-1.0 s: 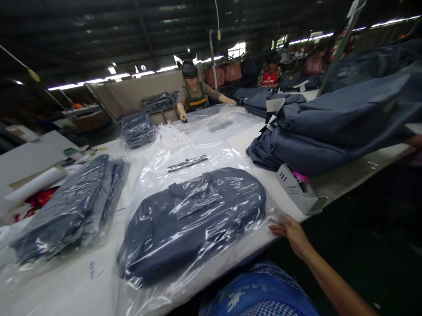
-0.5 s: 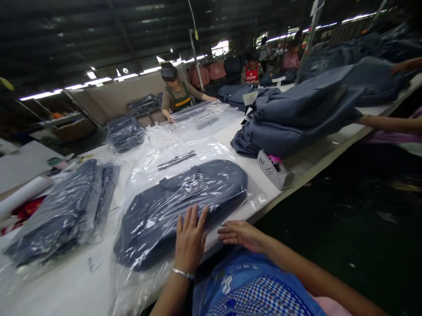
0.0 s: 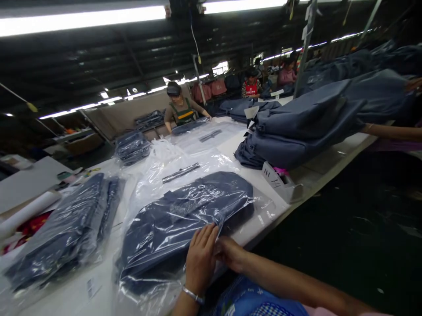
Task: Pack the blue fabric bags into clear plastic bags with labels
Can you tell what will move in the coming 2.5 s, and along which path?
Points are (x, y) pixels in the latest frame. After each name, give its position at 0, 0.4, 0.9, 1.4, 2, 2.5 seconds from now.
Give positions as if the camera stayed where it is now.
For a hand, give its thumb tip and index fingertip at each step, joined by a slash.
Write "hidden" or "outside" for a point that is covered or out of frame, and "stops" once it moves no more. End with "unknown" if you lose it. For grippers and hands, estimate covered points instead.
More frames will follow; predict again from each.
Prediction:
blue fabric bag in clear plastic bag: (185, 224) (186, 219) (178, 207) (180, 205) (188, 206) (191, 202)
left hand: (207, 245)/(218, 227) (198, 237)/(206, 218) (187, 201)/(188, 192) (186, 201)/(186, 190) (200, 219)/(205, 202) (186, 237)/(193, 218)
right hand: (210, 242)/(211, 243) (214, 234)/(214, 233) (214, 209)/(212, 201) (216, 193)/(213, 195) (237, 238)/(234, 248) (211, 229)/(209, 231)

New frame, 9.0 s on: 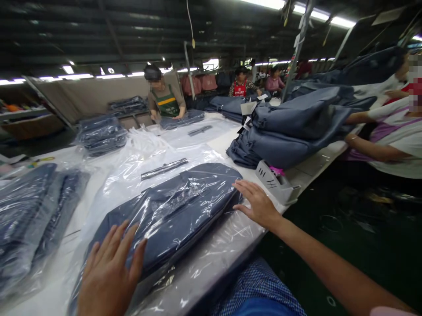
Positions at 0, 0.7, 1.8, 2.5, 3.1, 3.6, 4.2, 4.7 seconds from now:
right hand: (236, 206)/(233, 189) (269, 209)/(268, 209) (226, 198)/(222, 187) (236, 217)/(227, 198) (243, 249)/(231, 230) (241, 252)/(236, 251) (226, 253)/(217, 254) (222, 267)/(215, 263)

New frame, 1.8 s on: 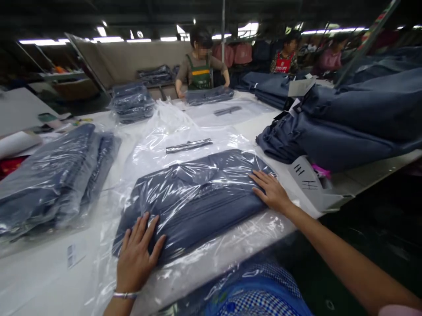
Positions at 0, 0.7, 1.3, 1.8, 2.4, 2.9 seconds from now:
left hand: (161, 235)/(157, 215) (161, 253)/(163, 230) (170, 263)/(173, 240) (235, 260)/(236, 253) (230, 239)/(231, 232) (211, 221)/(221, 199)
right hand: (253, 188)/(249, 175) (260, 209)/(254, 188) (268, 245)/(259, 224) (269, 249)/(262, 247) (252, 245)/(239, 242) (246, 258)/(235, 249)

